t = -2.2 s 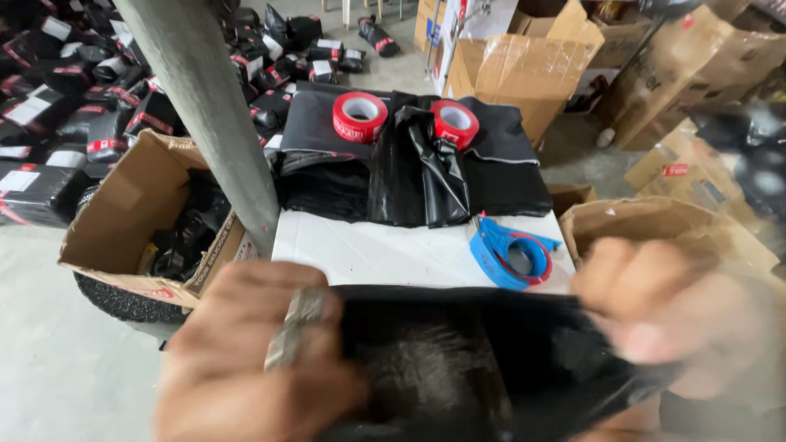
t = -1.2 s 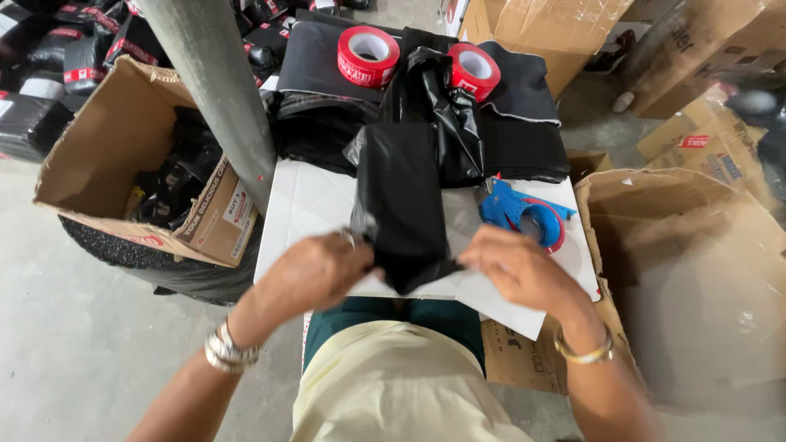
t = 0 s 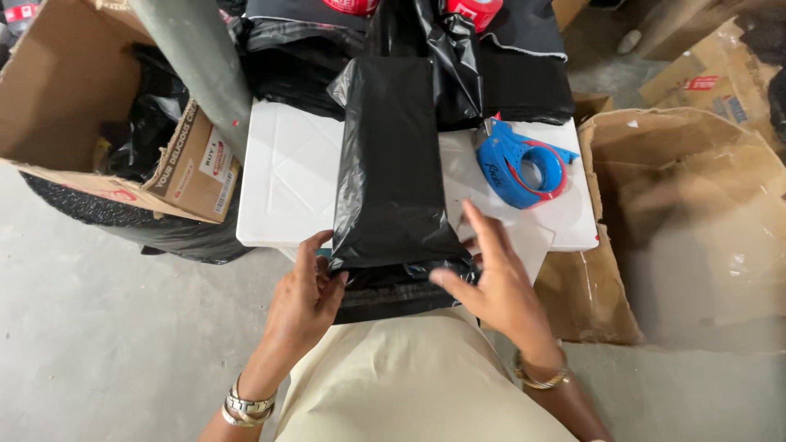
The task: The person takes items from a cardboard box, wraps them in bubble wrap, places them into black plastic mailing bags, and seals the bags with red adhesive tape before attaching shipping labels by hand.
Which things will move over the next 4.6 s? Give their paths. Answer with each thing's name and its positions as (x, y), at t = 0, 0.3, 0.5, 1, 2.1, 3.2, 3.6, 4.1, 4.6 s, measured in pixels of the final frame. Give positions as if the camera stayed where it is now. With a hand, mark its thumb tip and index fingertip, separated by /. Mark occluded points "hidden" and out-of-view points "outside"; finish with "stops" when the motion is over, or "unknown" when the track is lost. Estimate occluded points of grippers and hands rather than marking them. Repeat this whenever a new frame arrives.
black plastic mailing bag parcel: (393, 184) (384, 178) (382, 177) (387, 172) (387, 184) (373, 152) (375, 150) (381, 144) (388, 137)
left hand: (343, 279)/(328, 234) (328, 276)/(312, 234) (325, 272)/(314, 230) (324, 280)/(316, 243) (309, 273)/(358, 239) (324, 208)/(316, 216) (329, 190)/(325, 208) (333, 218)/(335, 205) (346, 183)/(343, 183)
right hand: (442, 278)/(472, 208) (470, 262)/(466, 227) (447, 248)/(446, 242) (339, 296)/(344, 286) (486, 255)/(482, 215) (444, 196)/(448, 192) (436, 178)/(440, 198) (442, 217)/(449, 196) (452, 189)/(446, 157)

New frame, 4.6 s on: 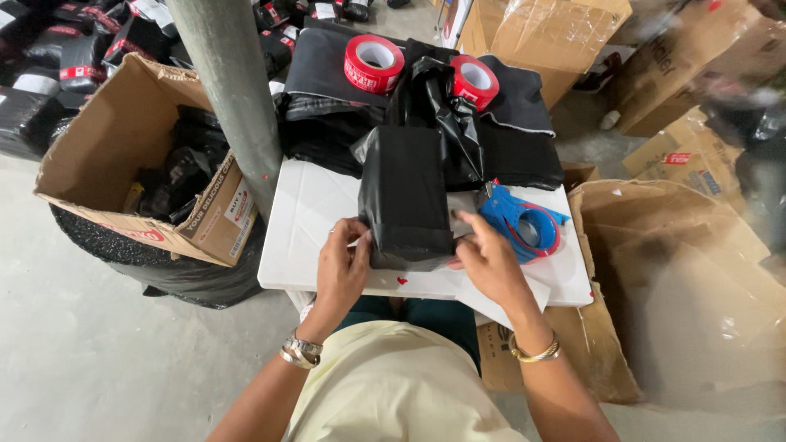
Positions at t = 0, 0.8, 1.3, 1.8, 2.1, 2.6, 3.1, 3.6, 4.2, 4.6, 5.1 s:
black plastic mailing bag parcel: (407, 196) (401, 223) (404, 225) (392, 194) (392, 194) (392, 194) (392, 194) (398, 187) (345, 198) (360, 210) (358, 195)
blue tape dispenser with red tape: (521, 223) (507, 224) (534, 224) (525, 260) (507, 258) (518, 273) (472, 283) (469, 281) (437, 281) (430, 259) (444, 262)
left hand: (367, 233)/(364, 234) (417, 202)/(410, 154) (423, 191)/(414, 154) (481, 243)/(484, 229) (436, 182)/(434, 185) (294, 182)/(294, 190) (345, 220)/(323, 194) (402, 254)/(350, 191) (286, 209)/(305, 199) (285, 252)/(334, 266) (373, 276)/(360, 208)
right hand: (460, 245)/(456, 216) (495, 240)/(510, 213) (525, 257)/(543, 238) (528, 307)/(546, 278) (541, 299)/(544, 259) (561, 278)/(553, 253) (497, 282)/(491, 263) (499, 288)/(493, 265) (458, 281)/(454, 260) (444, 246)/(437, 230) (462, 253)/(454, 237)

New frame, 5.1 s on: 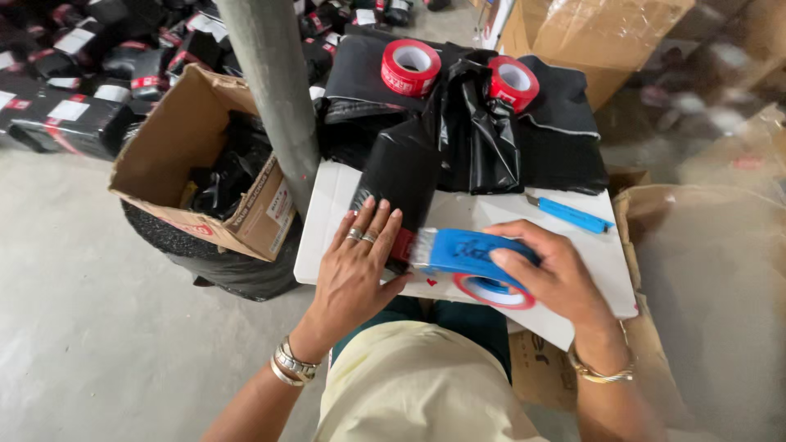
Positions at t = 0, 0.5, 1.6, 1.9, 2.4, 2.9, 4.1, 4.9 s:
black plastic mailing bag parcel: (395, 190) (404, 196) (414, 228) (430, 213) (408, 212) stops
blue tape dispenser with red tape: (479, 262) (467, 274) (574, 223) stops
white shipping label: hidden hidden (532, 290) (524, 287) (587, 253) (471, 201) (479, 211) (520, 247)
left hand: (407, 271)/(396, 203) (412, 279)/(425, 251) (357, 192)/(356, 184) (412, 223)/(395, 170) (428, 258)/(429, 253) (473, 243)/(471, 220) (477, 253)/(474, 224) (470, 259)/(482, 256)
right hand: (499, 253)/(491, 236) (457, 272)/(462, 257) (534, 316)/(548, 278) (523, 337)/(535, 281) (620, 284)/(630, 285) (486, 268)/(498, 253) (499, 262)/(495, 265) (488, 263)/(489, 262)

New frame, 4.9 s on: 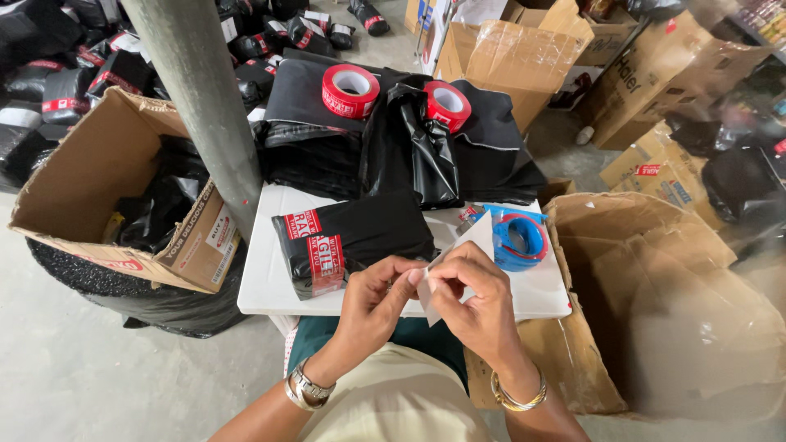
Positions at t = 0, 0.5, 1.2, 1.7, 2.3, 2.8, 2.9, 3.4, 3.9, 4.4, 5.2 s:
black plastic mailing bag parcel: (354, 239) (354, 239) (363, 256) (366, 240) (363, 248) (395, 272) (431, 270) hidden hidden hidden hidden
white shipping label: (461, 262) (442, 257) (356, 212) (354, 229) (361, 237) (400, 295) (430, 295) hidden hidden hidden hidden
white label backing paper: hidden hidden (404, 179) (485, 160) (366, 194) (467, 233) (520, 216) (598, 252) (525, 254) (189, 173) (589, 178)
left hand: (418, 277)/(429, 272) (411, 281)/(415, 275) (301, 255)/(307, 251) (316, 281)/(322, 263) (375, 277)/(343, 195) (367, 282)/(411, 249) (399, 278)/(452, 263) (445, 86)/outside (501, 252)/(525, 224) (173, 182)/(186, 161) (497, 269)/(511, 234)
right hand: (434, 279)/(435, 278) (428, 280)/(428, 281) (425, 163)/(415, 158) (511, 143)/(511, 144) (378, 217)/(384, 191) (504, 256)/(499, 237) (565, 248)/(552, 232) (609, 269)/(610, 250) (533, 265)/(532, 248) (557, 273)/(554, 266) (590, 188)/(597, 168)

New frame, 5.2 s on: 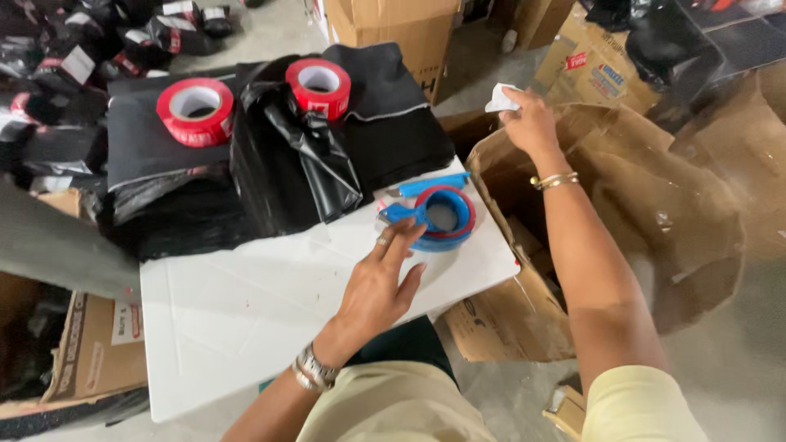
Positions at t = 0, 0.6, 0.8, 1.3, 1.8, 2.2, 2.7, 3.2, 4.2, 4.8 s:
white label backing paper: (502, 99) (499, 105) (502, 73) (515, 85) (511, 70) (498, 98) (500, 93) (499, 84) hidden hidden
left hand: (422, 264)/(421, 223) (441, 291)/(455, 279) (445, 290)/(455, 280) (446, 289)/(452, 279) (446, 290)/(451, 279) (443, 291)/(451, 277) (445, 290)/(451, 277) (443, 291)/(451, 279) (468, 288)/(480, 271) (517, 259)/(517, 253)
right hand: (507, 109)/(507, 85) (520, 99)/(522, 97) (522, 93)/(520, 77) (515, 103)/(523, 95) (521, 96)/(520, 73) (517, 96)/(525, 84) (521, 95)/(518, 79) (512, 97)/(516, 96) (533, 144)/(526, 143) (534, 258)/(529, 256)

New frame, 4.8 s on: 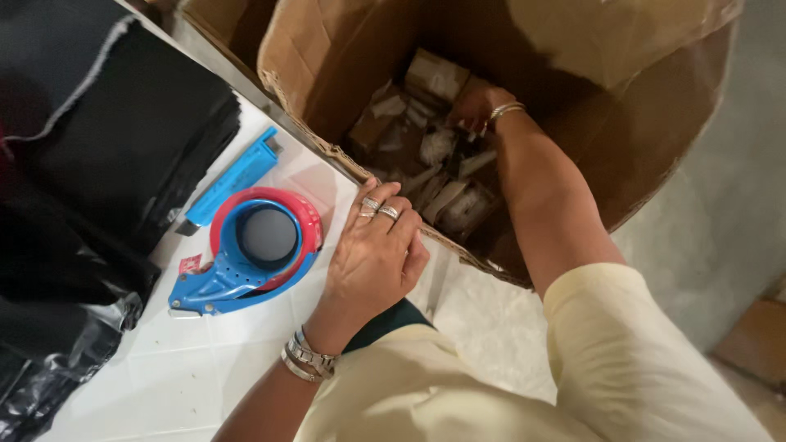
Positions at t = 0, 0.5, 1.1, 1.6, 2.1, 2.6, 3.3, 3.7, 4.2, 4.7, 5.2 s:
small open cardboard box with bubble-wrapped item: hidden hidden (438, 114) (138, 374) outside outside outside outside outside outside outside
white shipping label: hidden hidden hidden (116, 357) outside outside outside (212, 417) (247, 411) (357, 393) (332, 294)
left hand: (417, 233)/(413, 221) (416, 233)/(411, 216) (386, 315)/(386, 290) outside/(99, 344) outside outside outside outside outside outside outside
right hand: (465, 107)/(459, 105) (447, 147)/(439, 139) (471, 154)/(455, 139) (304, 376)/(214, 433) (203, 430)/(132, 403) (198, 415)/(165, 394) (191, 415)/(209, 398) (192, 399)/(213, 390) (223, 383)/(235, 382) (342, 366)/(350, 363) (377, 298)/(373, 295)

